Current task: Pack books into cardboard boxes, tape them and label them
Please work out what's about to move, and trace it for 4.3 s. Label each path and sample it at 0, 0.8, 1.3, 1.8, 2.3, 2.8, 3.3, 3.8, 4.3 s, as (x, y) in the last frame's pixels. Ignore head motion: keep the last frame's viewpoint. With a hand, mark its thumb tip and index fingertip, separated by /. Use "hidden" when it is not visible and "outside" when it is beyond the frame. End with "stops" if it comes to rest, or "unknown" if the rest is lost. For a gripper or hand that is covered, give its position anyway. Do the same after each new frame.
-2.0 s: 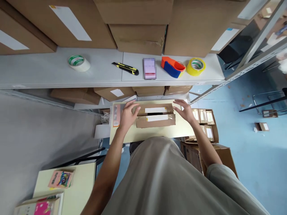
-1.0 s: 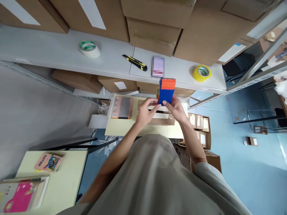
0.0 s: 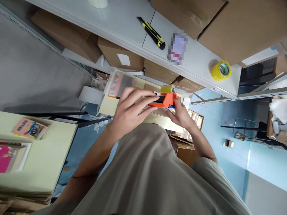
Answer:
small cardboard box with white labels: (155, 99) (155, 99) (155, 99) (155, 99) (154, 100) (158, 100) (161, 101) stops
orange and blue tape dispenser: (165, 100) (170, 101) (160, 90) (150, 88) (154, 92) (174, 100) (171, 103) (180, 105) (195, 111)
left hand: (155, 106)/(160, 97) (140, 91)/(138, 95) (138, 93)/(135, 95) (146, 94)/(145, 97) (153, 103)/(156, 96) (150, 104)/(152, 96) (155, 102)/(154, 91) (160, 104)/(155, 91) (158, 103)/(152, 91)
right hand: (163, 110)/(165, 101) (166, 106)/(181, 107) (155, 93)/(173, 97) (142, 88)/(162, 94) (147, 92)/(165, 95) (167, 101)/(181, 105) (166, 103)/(174, 103) (176, 106)/(181, 106) (190, 112)/(196, 112)

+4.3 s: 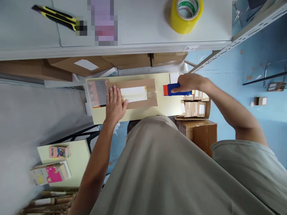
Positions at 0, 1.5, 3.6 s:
orange and blue tape dispenser: (176, 90) (140, 11) (144, 11)
left hand: (128, 100)/(119, 87) (145, 64)/(140, 35) (99, 87)/(113, 90)
right hand: (169, 94)/(179, 90) (142, 17)/(146, 7) (153, 88)/(152, 91)

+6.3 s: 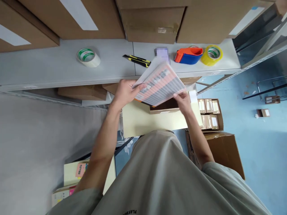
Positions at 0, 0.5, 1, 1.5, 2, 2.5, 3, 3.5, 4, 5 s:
small cardboard box with white labels: (164, 107) (164, 107) (164, 107) (164, 107) (164, 100) stops
orange and black book in translucent sleeve: (159, 84) (175, 91) (171, 103) (169, 107) (166, 97) (166, 97) hidden hidden hidden hidden
right hand: (173, 94)/(172, 87) (181, 88)/(177, 83) (175, 99)/(173, 101) (174, 102)/(170, 103) (177, 114)/(176, 102) (177, 102)/(179, 94) (177, 101)/(175, 98) (178, 98)/(177, 100) (178, 98)/(177, 101) unknown

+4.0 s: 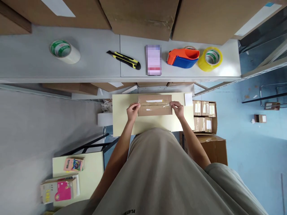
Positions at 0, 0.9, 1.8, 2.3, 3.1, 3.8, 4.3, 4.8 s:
orange and blue tape dispenser: (183, 58) hidden (153, 107) (152, 113) (140, 104) (140, 106) (139, 111) (137, 111)
left hand: (140, 103)/(139, 105) (168, 82)/(170, 78) (138, 100)/(143, 100) (140, 105)/(141, 107) (135, 102)/(136, 107) (142, 104)/(143, 103) (149, 110)/(149, 102) unknown

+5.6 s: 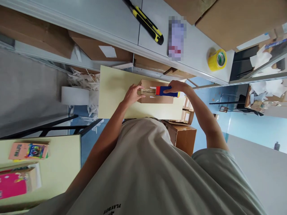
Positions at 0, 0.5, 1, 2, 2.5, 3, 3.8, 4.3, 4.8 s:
small cardboard box with white labels: (156, 92) (159, 93) (156, 92) (156, 92) (157, 91) (149, 100) stops
orange and blue tape dispenser: (167, 91) (163, 93) (187, 94) (175, 89) (179, 97) (168, 112) (163, 131) (166, 125) (170, 114)
left hand: (146, 96)/(143, 89) (159, 99)/(147, 86) (157, 98)/(145, 85) (148, 90)/(137, 85) (141, 96)/(139, 93) (142, 114)/(135, 110) (157, 133)/(157, 130) (161, 125)/(160, 125) (152, 114)/(152, 115)
right hand: (162, 94)/(169, 92) (160, 96)/(163, 91) (184, 96)/(187, 96) (175, 88)/(174, 94) (179, 97)/(175, 100) (168, 114)/(165, 114) (163, 136)/(163, 130) (167, 128)/(167, 123) (170, 118)/(170, 112)

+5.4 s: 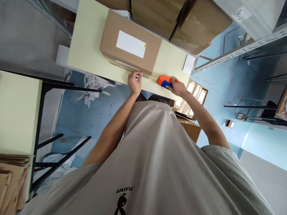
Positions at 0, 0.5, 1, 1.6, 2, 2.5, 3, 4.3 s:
small cardboard box with white labels: (131, 44) (131, 44) (137, 48) (137, 52) (138, 51) (138, 54) (133, 57) (132, 51)
orange and blue tape dispenser: (166, 82) (166, 83) (159, 89) (173, 88) (168, 68) (148, 82) (147, 89) (150, 90)
left hand: (143, 72)/(141, 74) (145, 70)/(144, 74) (144, 69)/(140, 72) (142, 70)/(134, 69) (144, 69)/(136, 67) (128, 60)/(118, 47) (158, 64)/(152, 59) (152, 73)/(144, 61)
right hand: (164, 85)/(170, 81) (165, 87)/(169, 83) (158, 94)/(160, 90) (170, 93)/(172, 88) (170, 72)/(170, 67) (148, 87)/(149, 82) (147, 94)/(145, 93) (149, 95)/(146, 93)

